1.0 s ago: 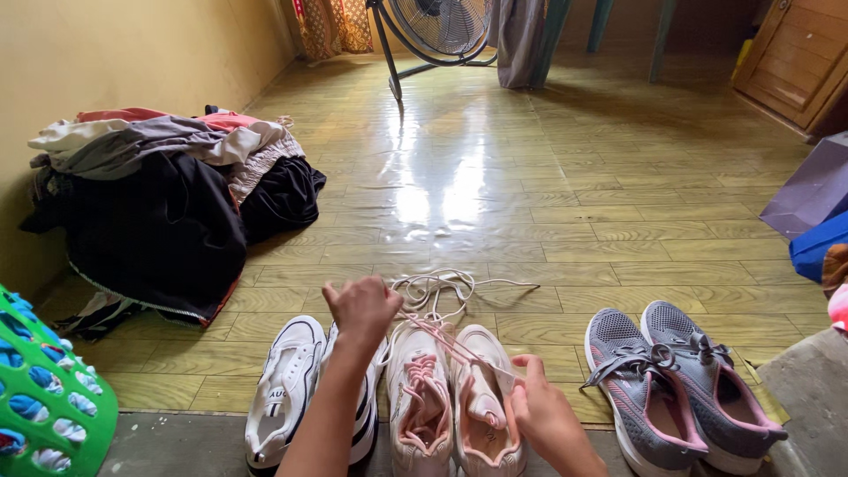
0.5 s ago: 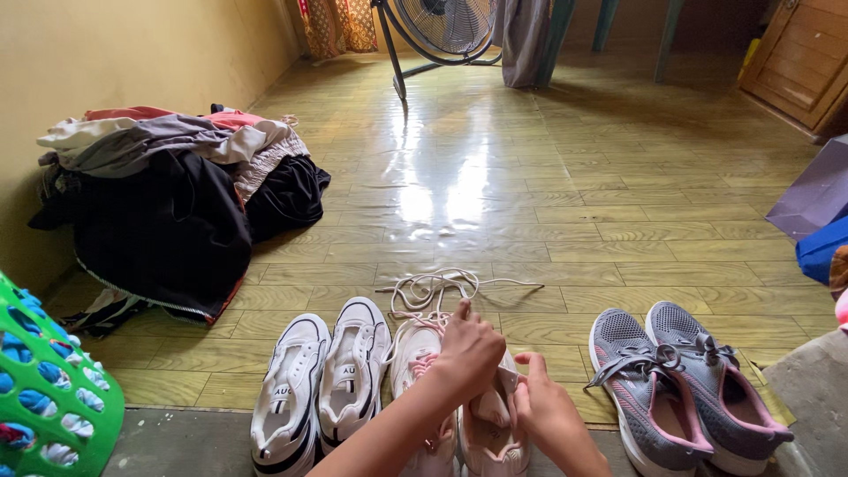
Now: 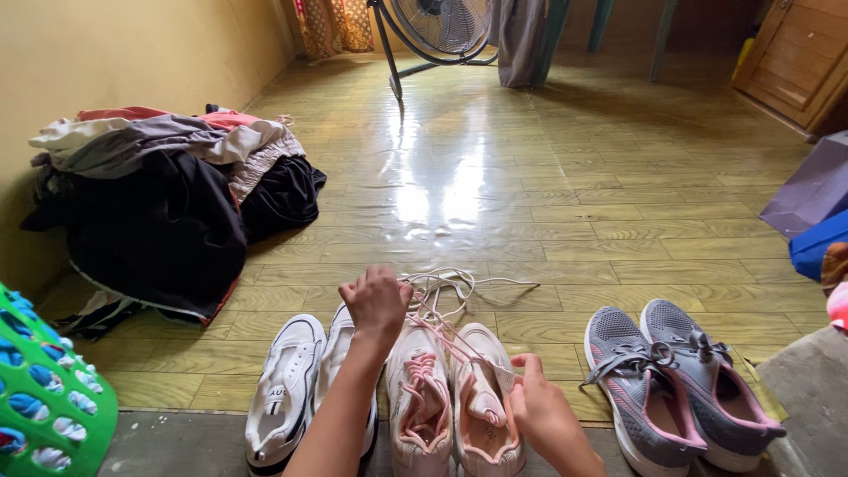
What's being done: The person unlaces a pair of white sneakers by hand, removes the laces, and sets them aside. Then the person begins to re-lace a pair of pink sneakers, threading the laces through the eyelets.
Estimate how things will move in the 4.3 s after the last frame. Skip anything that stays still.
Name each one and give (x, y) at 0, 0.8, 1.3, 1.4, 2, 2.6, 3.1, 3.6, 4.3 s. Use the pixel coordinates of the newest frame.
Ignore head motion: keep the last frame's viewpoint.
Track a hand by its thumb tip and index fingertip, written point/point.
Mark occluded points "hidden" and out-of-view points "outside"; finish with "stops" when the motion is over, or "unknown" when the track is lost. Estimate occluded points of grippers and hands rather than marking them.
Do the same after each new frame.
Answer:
pale pink sneaker: (486, 401) (493, 403) (491, 407) (495, 407) (491, 410) (492, 416) (498, 395) (501, 398) (505, 402)
pink shoelace: (448, 339) (432, 320) (433, 320) (436, 320) (436, 321) (436, 328) (492, 348) (430, 323) (487, 355)
left hand: (403, 288)/(390, 284) (488, 362)/(482, 361) (490, 377)/(484, 372) (489, 380)/(488, 375) (485, 376)/(476, 368) (497, 382)/(485, 377) (475, 322)/(467, 336) (505, 381)/(472, 359) (469, 382)/(449, 331)
right hand: (518, 385)/(518, 363) (512, 363)/(506, 368) (499, 371)/(500, 371) (499, 368)/(500, 372) (504, 389)/(503, 365) (506, 378)/(506, 373) (536, 379)/(531, 373) (522, 377)/(522, 363) (488, 330)/(487, 341)

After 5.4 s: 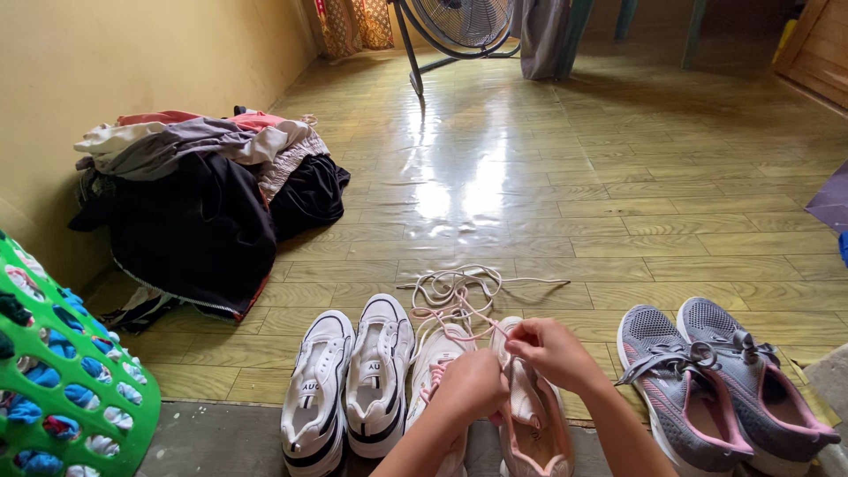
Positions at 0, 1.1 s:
right hand: (506, 339)/(506, 341) (511, 362)/(508, 362)

